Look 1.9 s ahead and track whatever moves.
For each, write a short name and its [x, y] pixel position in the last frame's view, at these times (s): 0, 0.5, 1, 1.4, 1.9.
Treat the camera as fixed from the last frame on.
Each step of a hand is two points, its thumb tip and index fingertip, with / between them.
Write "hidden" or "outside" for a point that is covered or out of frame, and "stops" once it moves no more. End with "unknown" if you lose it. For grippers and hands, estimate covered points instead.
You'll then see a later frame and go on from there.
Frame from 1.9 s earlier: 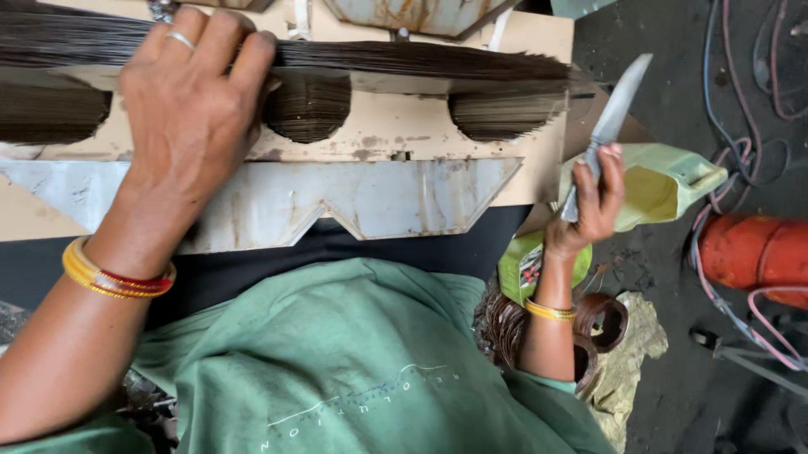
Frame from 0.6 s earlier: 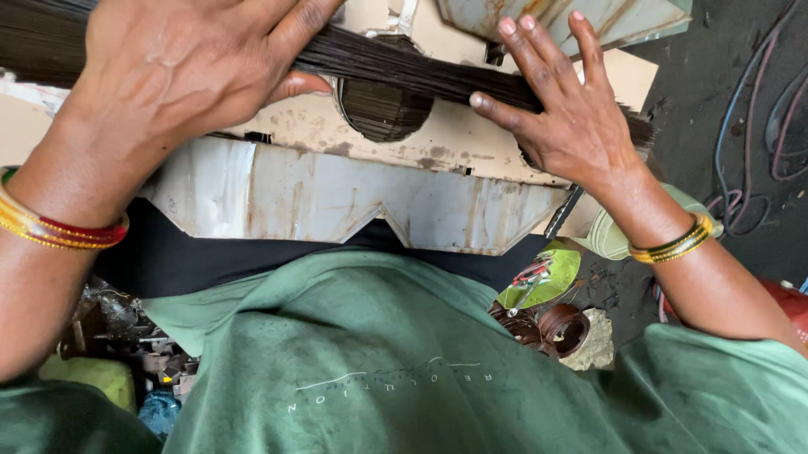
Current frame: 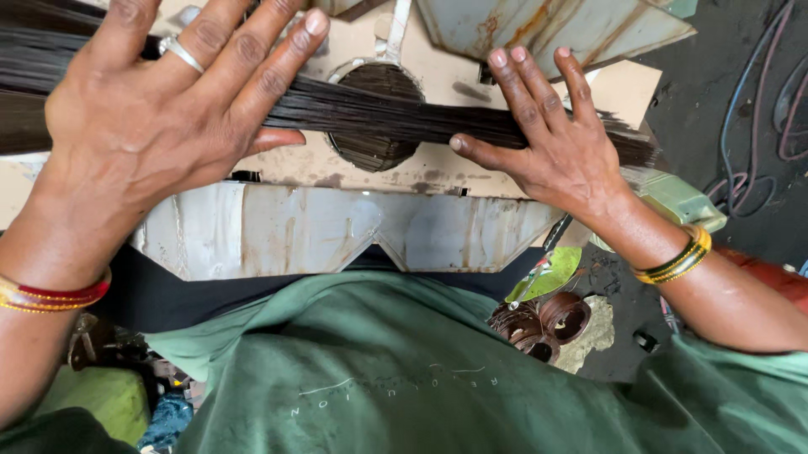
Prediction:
notched steel lamination sheet with faint streaks: [375, 218] [375, 218] [380, 203] [383, 210] [387, 243]
left hand: [289, 131]/[308, 14] [275, 156]/[292, 97] [352, 241]/[340, 165] [356, 244]/[342, 175] [349, 235]/[373, 210]
right hand: [498, 138]/[446, 133] [499, 124]/[469, 115] [400, 234]/[422, 173] [394, 239]/[429, 180] [400, 244]/[447, 224]

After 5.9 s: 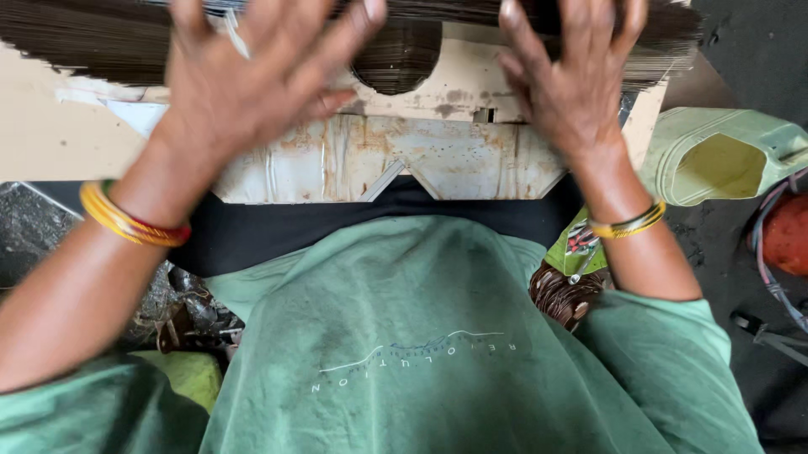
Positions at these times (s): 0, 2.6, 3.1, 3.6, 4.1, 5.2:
notched steel lamination sheet with rust patches: [401, 141] [463, 27] [425, 12] [428, 9] hidden hidden
left hand: [363, 111]/[368, 22] [390, 29]/outside [371, 10]/outside [379, 9]/outside [343, 28]/outside unknown
right hand: [497, 71]/[502, 19] [728, 68]/[740, 80] [688, 68]/[692, 40] [694, 51]/[696, 22] [604, 61]/outside [501, 63]/[470, 18]

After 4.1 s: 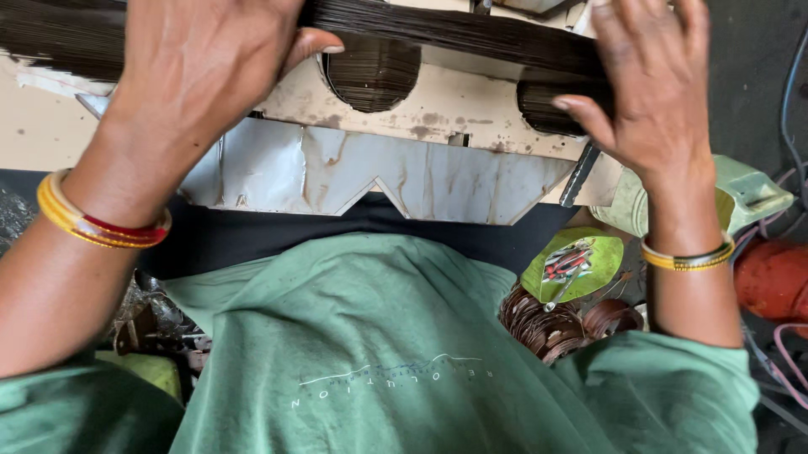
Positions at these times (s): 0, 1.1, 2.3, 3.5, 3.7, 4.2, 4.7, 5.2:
notched steel lamination sheet with wavy stains: [377, 156] [377, 156] [384, 181] [313, 47] [322, 29] [363, 41] [379, 37] hidden
right hand: [558, 100]/[584, 22] [470, 93]/[437, 52] [431, 199]/[459, 188] [413, 96]/[433, 90] [424, 79]/[449, 62] [439, 52]/[461, 39] [455, 53]/[460, 45] [471, 69]/outside

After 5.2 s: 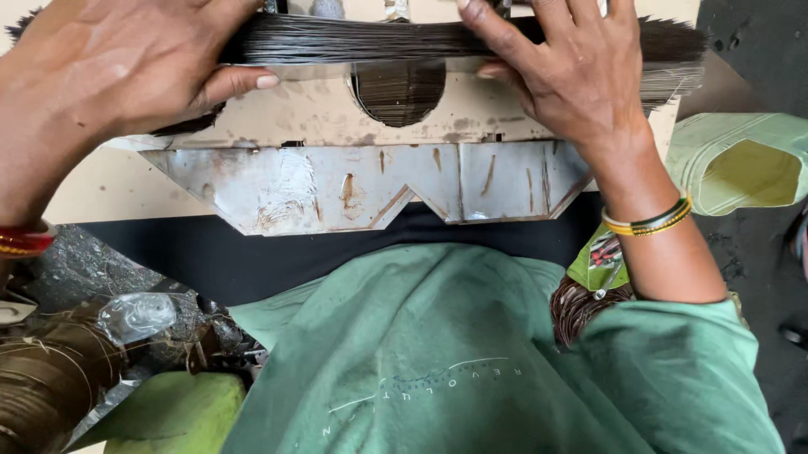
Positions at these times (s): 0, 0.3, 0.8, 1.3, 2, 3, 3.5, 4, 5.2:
notched steel lamination sheet with rust spots: [408, 168] [408, 168] [408, 168] [408, 159] [417, 217] [468, 81] [447, 95] [446, 79] [413, 66]
left hand: [271, 79]/outside [323, 75]/[298, 1] [372, 147]/[371, 84] [388, 210]/[366, 133] [383, 233]/[367, 181] [382, 106]/[437, 57] [424, 116]/[448, 73] [420, 99]/[437, 66] [360, 67]/[379, 42]
right hand: [493, 70]/[485, 8] [519, 77]/[494, 43] [484, 120]/[500, 64] [437, 205]/[445, 126] [447, 213]/[470, 183] unknown

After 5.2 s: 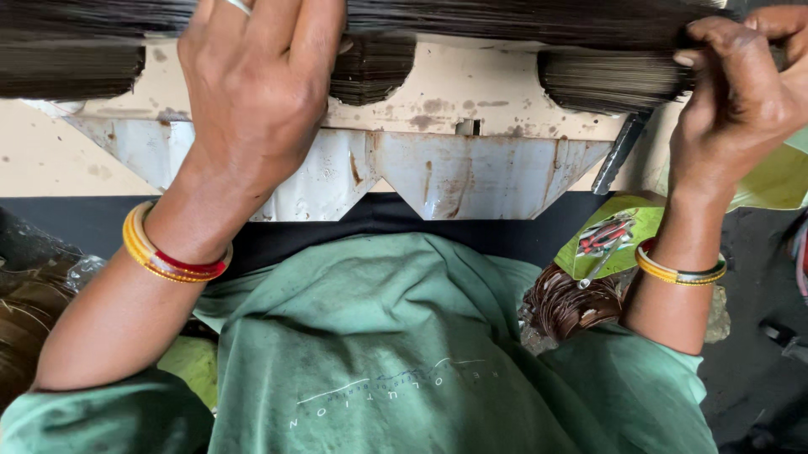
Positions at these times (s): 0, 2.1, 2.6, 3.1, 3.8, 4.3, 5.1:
notched steel lamination sheet with rust spots: [372, 34] [391, 21] [381, 15] [437, 35] [611, 110] [403, 171] [462, 91]
left hand: [295, 36]/[314, 5] [314, 33]/[330, 7] [237, 35]/[246, 22] [365, 73]/[369, 31] [597, 114]/[591, 111] [454, 175]/[476, 158] [612, 36]/[644, 22]
right hand: [695, 84]/[702, 47] [692, 55]/[698, 23] [688, 55]/[697, 23] unknown

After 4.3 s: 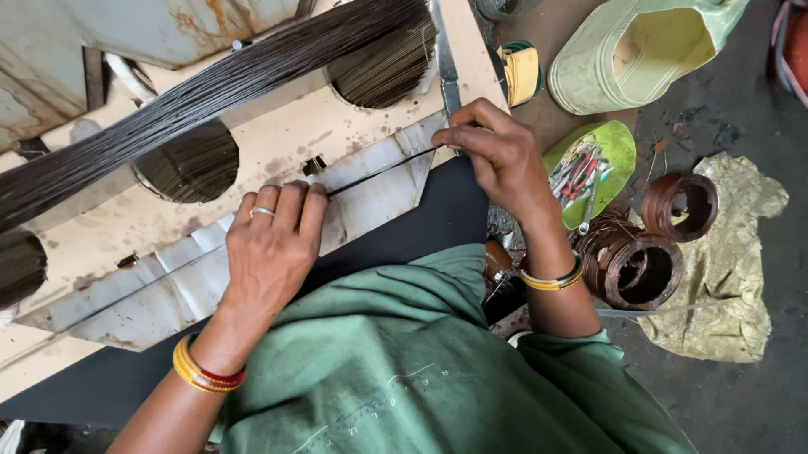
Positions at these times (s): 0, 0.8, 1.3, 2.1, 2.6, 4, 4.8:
notched steel lamination sheet with rust spots: [259, 227] [224, 152] [232, 140] [218, 155] [212, 147] [200, 135] [162, 136]
left hand: [309, 208]/[314, 187] [282, 60]/[288, 41] [292, 49]/[293, 35] [316, 40]/[309, 28] [322, 58]/[319, 33] [305, 72]/[302, 42] [81, 171]/[74, 159]
right hand: [463, 140]/[440, 133] outside outside outside outside outside outside

